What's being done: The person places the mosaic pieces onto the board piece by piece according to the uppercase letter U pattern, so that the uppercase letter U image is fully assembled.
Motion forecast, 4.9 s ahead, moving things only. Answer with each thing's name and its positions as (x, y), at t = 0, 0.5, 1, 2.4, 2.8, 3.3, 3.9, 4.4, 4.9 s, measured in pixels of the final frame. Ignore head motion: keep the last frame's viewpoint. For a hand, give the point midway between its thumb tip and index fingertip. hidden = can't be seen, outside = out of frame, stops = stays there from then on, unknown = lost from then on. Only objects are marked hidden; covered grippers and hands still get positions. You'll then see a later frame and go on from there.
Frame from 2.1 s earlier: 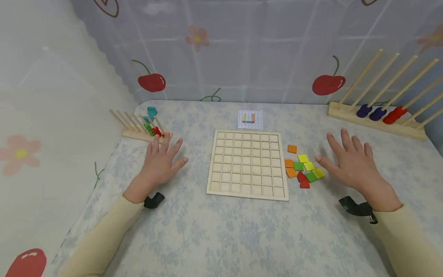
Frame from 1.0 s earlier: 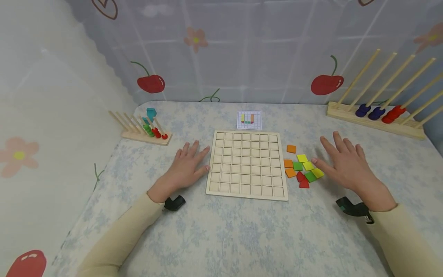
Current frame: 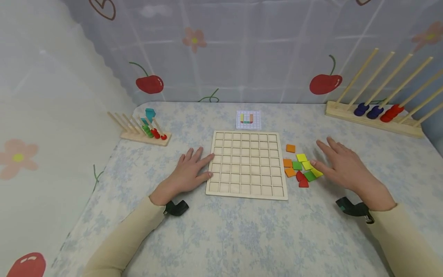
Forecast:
orange square mosaic tile: (291, 148) (291, 148) (291, 148) (290, 149) (290, 149) (291, 149) (290, 148) (284, 147) (272, 147)
right hand: (316, 153) (315, 154) (303, 150) (291, 151) (292, 151) (292, 151) (292, 151) (286, 148) (274, 148)

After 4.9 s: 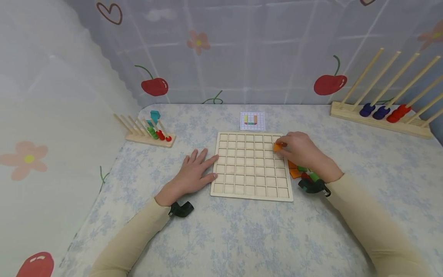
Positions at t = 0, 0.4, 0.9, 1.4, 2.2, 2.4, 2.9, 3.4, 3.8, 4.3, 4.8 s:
orange square mosaic tile: (277, 148) (269, 147) (262, 147) (260, 146) stops
right hand: (278, 149) (270, 149) (264, 148) (261, 147) (260, 145) (261, 144) (261, 144) (260, 145) (261, 145) (273, 143) (291, 147)

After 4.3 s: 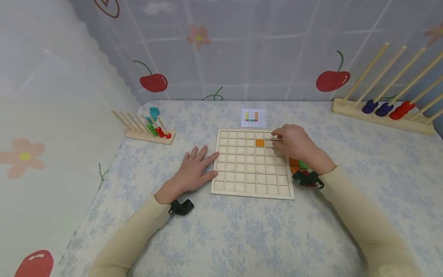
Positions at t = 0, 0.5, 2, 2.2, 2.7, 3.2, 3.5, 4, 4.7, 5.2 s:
orange square mosaic tile: (294, 162) (294, 162) (293, 162) (293, 162) (293, 161) (293, 162) (294, 161) (294, 160) (290, 156) (279, 153)
right hand: (274, 141) (293, 144) (293, 161) (293, 162) (293, 163) (293, 163) (294, 163) (294, 162) (291, 158) (281, 154)

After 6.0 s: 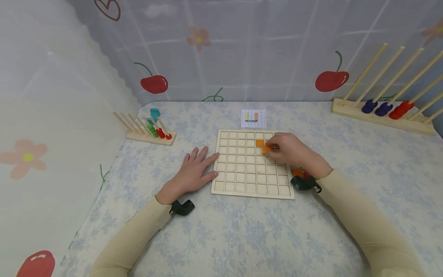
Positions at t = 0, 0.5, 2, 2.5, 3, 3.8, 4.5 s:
right hand: (268, 151) (263, 152) (263, 152) (262, 153) (277, 151) (301, 163) (301, 170)

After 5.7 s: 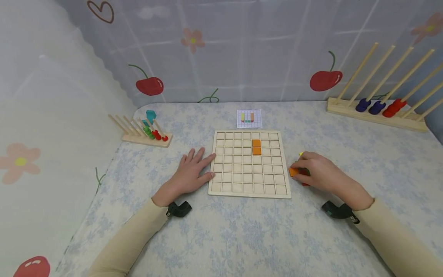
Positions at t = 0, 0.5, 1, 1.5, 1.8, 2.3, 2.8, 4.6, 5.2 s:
orange square mosaic tile: (294, 172) (294, 172) (294, 171) (287, 165) (276, 161) (262, 159) (257, 159) stops
right hand: (295, 174) (294, 174) (294, 174) (288, 166) (277, 163) (263, 160) (259, 161) stops

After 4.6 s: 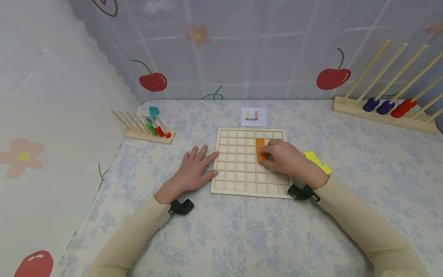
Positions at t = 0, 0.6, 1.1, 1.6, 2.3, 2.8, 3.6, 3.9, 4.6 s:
right hand: (263, 160) (262, 160) (262, 160) (263, 160) (263, 160) (264, 160) (298, 160) (306, 162) (314, 166)

